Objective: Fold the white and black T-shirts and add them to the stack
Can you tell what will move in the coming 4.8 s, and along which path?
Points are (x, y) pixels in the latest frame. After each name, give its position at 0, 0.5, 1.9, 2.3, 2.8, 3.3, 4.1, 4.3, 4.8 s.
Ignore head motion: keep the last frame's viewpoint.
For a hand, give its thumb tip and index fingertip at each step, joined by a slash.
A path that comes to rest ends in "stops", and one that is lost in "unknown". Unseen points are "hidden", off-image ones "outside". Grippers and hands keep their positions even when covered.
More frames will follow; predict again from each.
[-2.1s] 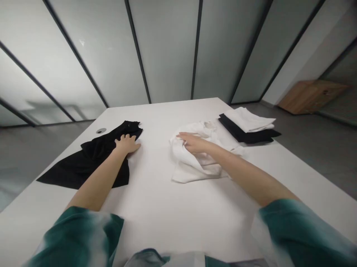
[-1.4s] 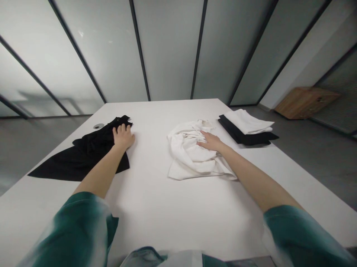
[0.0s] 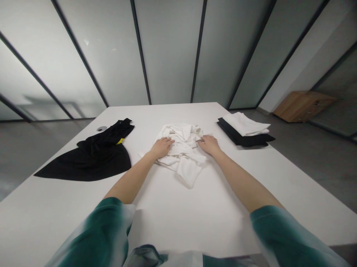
white T-shirt: (182, 151) (181, 152) (181, 154) (180, 153) (180, 153) (178, 152) (179, 140) (179, 147) (178, 144)
left hand: (169, 146)/(174, 142) (170, 145)/(169, 144) (175, 140)/(171, 144) (170, 142)/(170, 135) (172, 146)/(168, 147) (154, 129)/(154, 132) (165, 110)/(162, 103) (167, 131)/(162, 129) (159, 141)/(151, 136)
right hand: (199, 141)/(199, 141) (202, 141)/(202, 140) (205, 137)/(203, 135) (196, 141)/(198, 138) (204, 144)/(201, 141) (210, 131)/(208, 130) unknown

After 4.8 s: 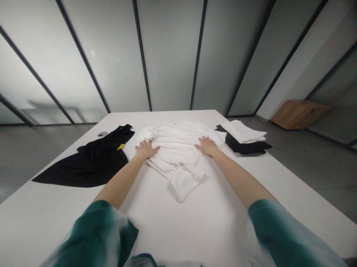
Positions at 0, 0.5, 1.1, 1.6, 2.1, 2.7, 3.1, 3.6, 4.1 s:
white T-shirt: (177, 151) (179, 151) (177, 147) (178, 144) (178, 141) (179, 140) (179, 140) (181, 137) (181, 140)
left hand: (158, 147)/(151, 142) (166, 154)/(166, 149) (162, 144)/(164, 146) (154, 140)/(155, 146) unknown
right hand: (195, 145)/(198, 139) (190, 156)/(186, 153) (184, 162)/(183, 162) (194, 149)/(194, 153) (182, 160)/(185, 151) (193, 145)/(190, 146) (199, 144)/(199, 138) (219, 133)/(215, 132) (228, 137)/(227, 137)

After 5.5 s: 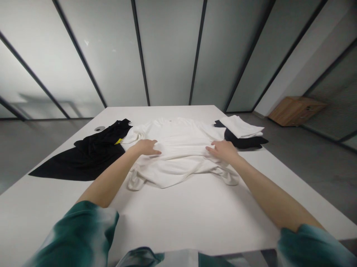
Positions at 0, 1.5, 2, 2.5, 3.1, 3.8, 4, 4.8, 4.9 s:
right hand: (206, 149)/(211, 148) (211, 136)/(218, 135) (224, 126)/(225, 122) unknown

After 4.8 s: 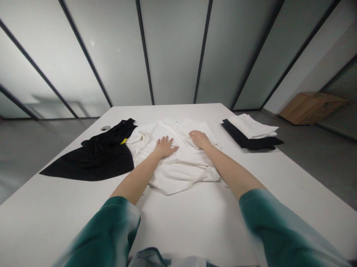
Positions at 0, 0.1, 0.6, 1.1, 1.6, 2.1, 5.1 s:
right hand: (190, 134)/(190, 134) (193, 134)/(194, 133) (194, 140)/(200, 133) (196, 144)/(198, 145) (196, 141)/(195, 141) (191, 142)/(194, 135) (208, 142)/(206, 143)

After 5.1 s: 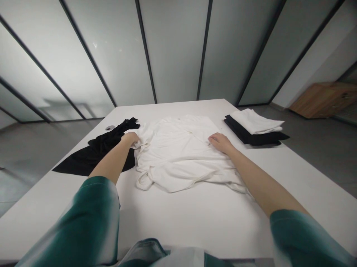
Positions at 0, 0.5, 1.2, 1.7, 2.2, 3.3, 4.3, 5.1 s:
right hand: (210, 139)/(207, 140) (209, 140)/(207, 140) (209, 140)/(208, 141) (209, 140)/(208, 140) (209, 140)/(207, 140) (209, 142)/(207, 141) (195, 128)/(199, 123) (220, 149)/(219, 152)

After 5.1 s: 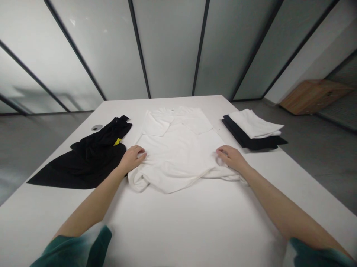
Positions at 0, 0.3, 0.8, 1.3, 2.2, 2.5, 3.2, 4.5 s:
white T-shirt: (180, 148) (179, 149) (179, 147) (179, 147) (180, 143) (179, 131) (178, 132) (180, 150)
left hand: (146, 154)/(144, 155) (146, 154)/(146, 152) (151, 160)/(149, 149) (164, 186)/(164, 168) (130, 145)/(130, 144) (132, 121)/(129, 116) (138, 145)/(140, 140) (132, 132)/(131, 134)
right hand: (218, 153)/(217, 155) (216, 154)/(214, 154) (210, 169)/(208, 154) (210, 156)/(208, 157) (225, 143)/(226, 147) (215, 117)/(218, 107) (212, 145)/(215, 142) (230, 130)/(229, 131)

